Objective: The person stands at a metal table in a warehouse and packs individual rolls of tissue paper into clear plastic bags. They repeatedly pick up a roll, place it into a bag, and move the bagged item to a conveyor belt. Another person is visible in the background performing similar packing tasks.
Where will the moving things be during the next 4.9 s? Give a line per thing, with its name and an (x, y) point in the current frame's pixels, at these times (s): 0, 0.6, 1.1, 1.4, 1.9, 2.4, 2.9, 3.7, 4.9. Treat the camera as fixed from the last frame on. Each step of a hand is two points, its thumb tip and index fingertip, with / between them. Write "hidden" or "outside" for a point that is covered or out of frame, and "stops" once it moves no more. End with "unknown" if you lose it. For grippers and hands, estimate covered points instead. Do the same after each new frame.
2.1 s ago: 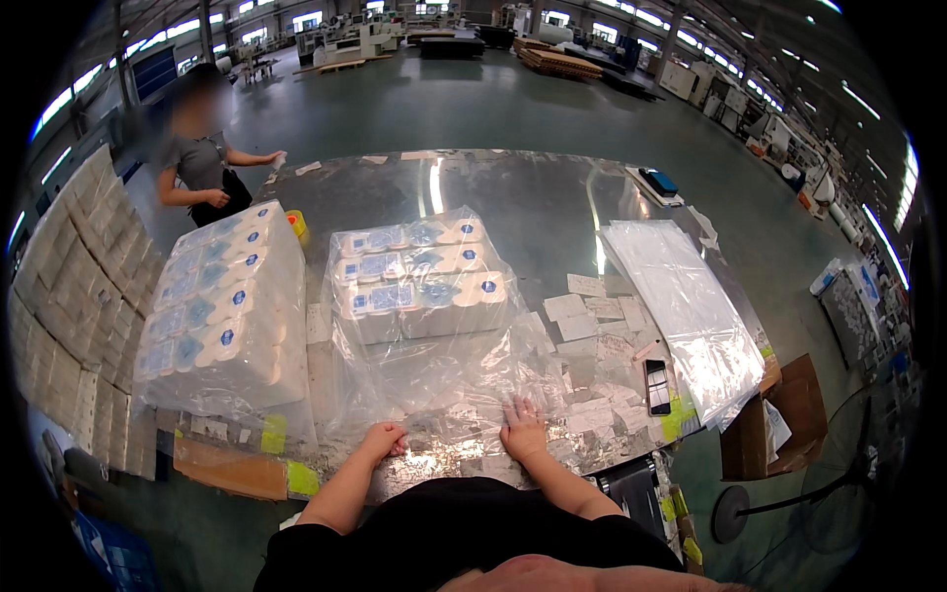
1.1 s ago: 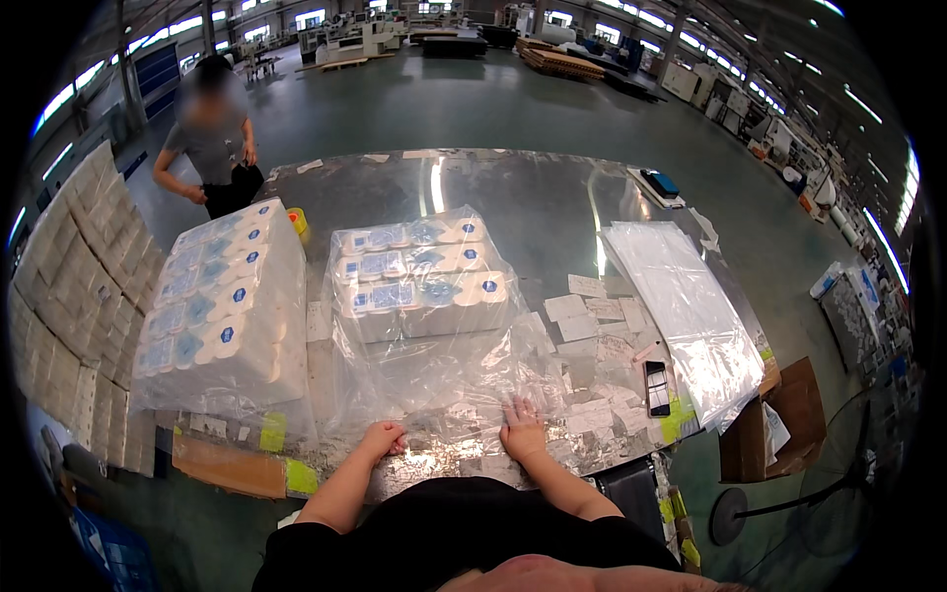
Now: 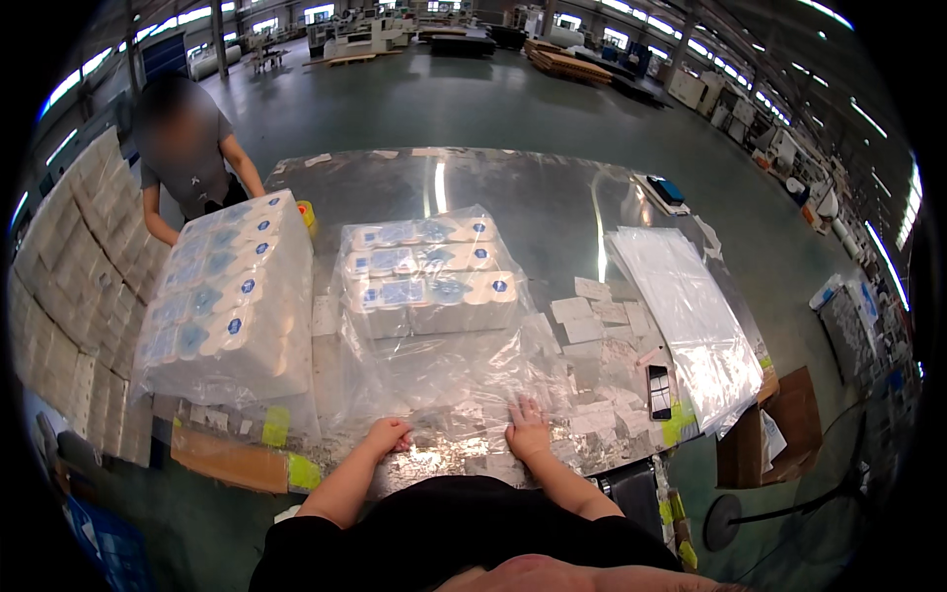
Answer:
left hand: (409, 426)/(408, 433) (412, 438)/(404, 432) (390, 440)/(377, 413) (380, 437)/(359, 413) unknown
right hand: (511, 425)/(512, 404) (514, 424)/(519, 403) (505, 431)/(509, 409) (501, 435)/(504, 414) (500, 434)/(503, 415) (501, 434)/(504, 415) (503, 435)/(505, 414) (701, 483)/(664, 493) (671, 498)/(649, 505)

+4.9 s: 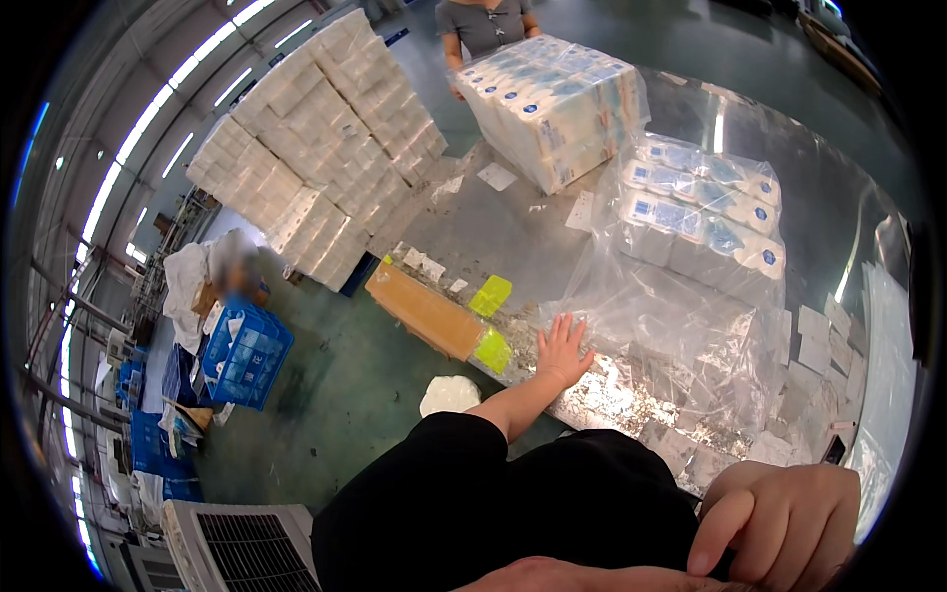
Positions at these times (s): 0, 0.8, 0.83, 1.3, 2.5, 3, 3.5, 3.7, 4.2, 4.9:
smartphone: (834, 450) hidden hidden hidden (823, 471) (804, 436) (808, 432) (807, 436) (800, 444) (800, 443)

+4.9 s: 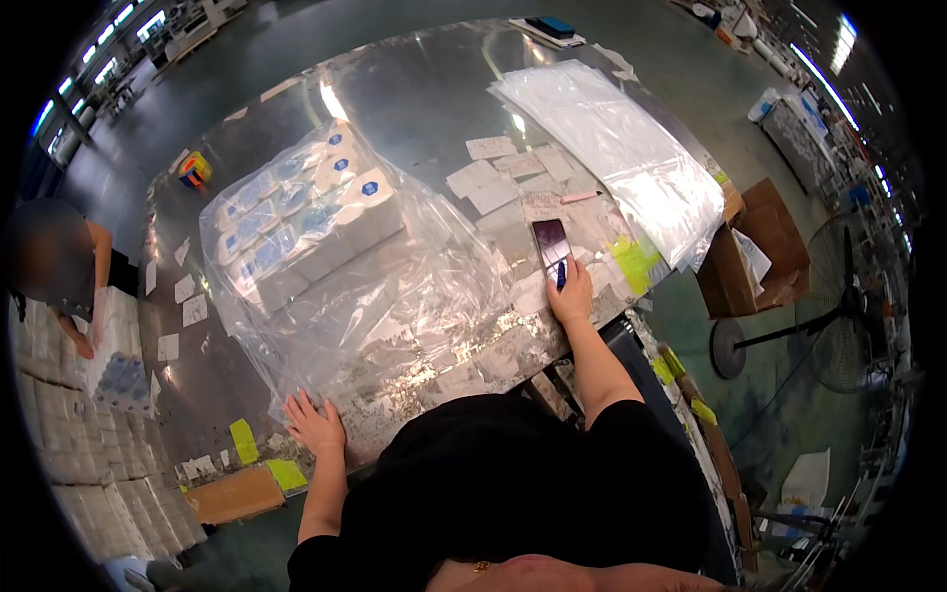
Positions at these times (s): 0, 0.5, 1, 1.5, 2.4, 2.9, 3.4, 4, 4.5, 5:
right hand: (551, 282)/(571, 256) (554, 286)/(575, 259) (560, 282)/(576, 266) (560, 277)/(579, 262) (490, 293)/(495, 292) (521, 278)/(521, 272) (514, 289)/(512, 274) (533, 276)/(535, 271) (544, 269)/(539, 268) (539, 302)/(539, 281)

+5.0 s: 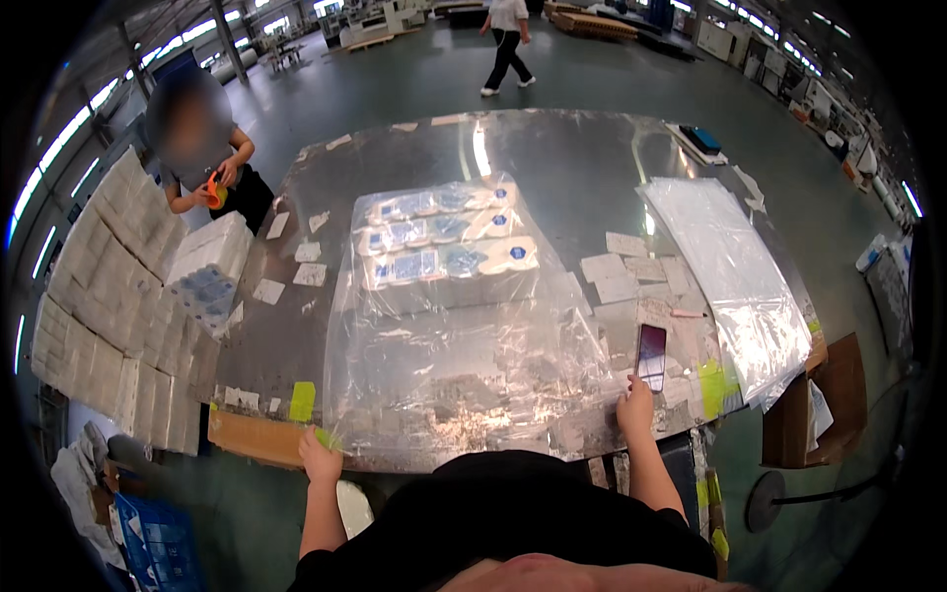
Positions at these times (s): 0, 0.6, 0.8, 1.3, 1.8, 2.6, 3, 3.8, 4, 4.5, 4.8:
smartphone: (651, 358) (651, 358) (651, 358) (651, 358) (651, 358) (623, 293) (621, 293) (705, 360) (709, 360) (713, 368) (713, 368)
white pack of tissue rolls: hidden (699, 518) (699, 518) (699, 518) (684, 422) (683, 392) (683, 392) (683, 392) (683, 392) (663, 401) (619, 403)
left hand: (331, 445)/(318, 429) (393, 404)/(369, 378) (383, 412)/(362, 391) (377, 410)/(358, 388) (374, 418)/(356, 397) (374, 419)/(355, 398) (376, 423)/(356, 401) (372, 418)/(355, 398) stops
right hand: (622, 395)/(629, 377) (546, 367)/(557, 335) (563, 377)/(573, 351) (555, 388)/(564, 364) (622, 394)/(634, 371) (618, 309)/(640, 286) (613, 310)/(637, 287) (700, 374)/(724, 361) (701, 374)/(721, 362) (661, 384)/(659, 383) (609, 400)/(624, 387)

